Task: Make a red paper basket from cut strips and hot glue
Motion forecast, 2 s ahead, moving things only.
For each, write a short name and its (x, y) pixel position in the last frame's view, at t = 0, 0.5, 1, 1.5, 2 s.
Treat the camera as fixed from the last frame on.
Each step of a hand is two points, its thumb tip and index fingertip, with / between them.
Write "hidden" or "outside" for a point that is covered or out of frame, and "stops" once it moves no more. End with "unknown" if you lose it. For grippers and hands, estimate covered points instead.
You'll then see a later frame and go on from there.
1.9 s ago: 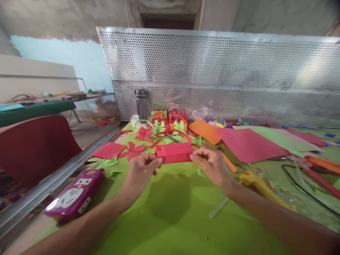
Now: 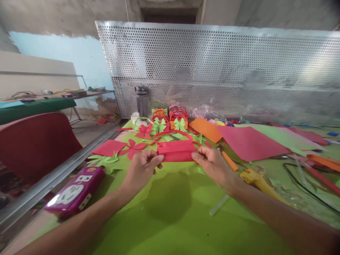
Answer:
red paper basket: (176, 151) (177, 148) (169, 163) (167, 163) (177, 171)
left hand: (163, 156)/(159, 163) (159, 150)/(157, 150) (172, 173)/(171, 147) (172, 162)/(170, 158) (181, 168)/(179, 160)
right hand: (191, 153)/(197, 160) (189, 152)/(195, 159) (181, 167)/(187, 177) (177, 172)/(179, 162) (180, 166)/(180, 164)

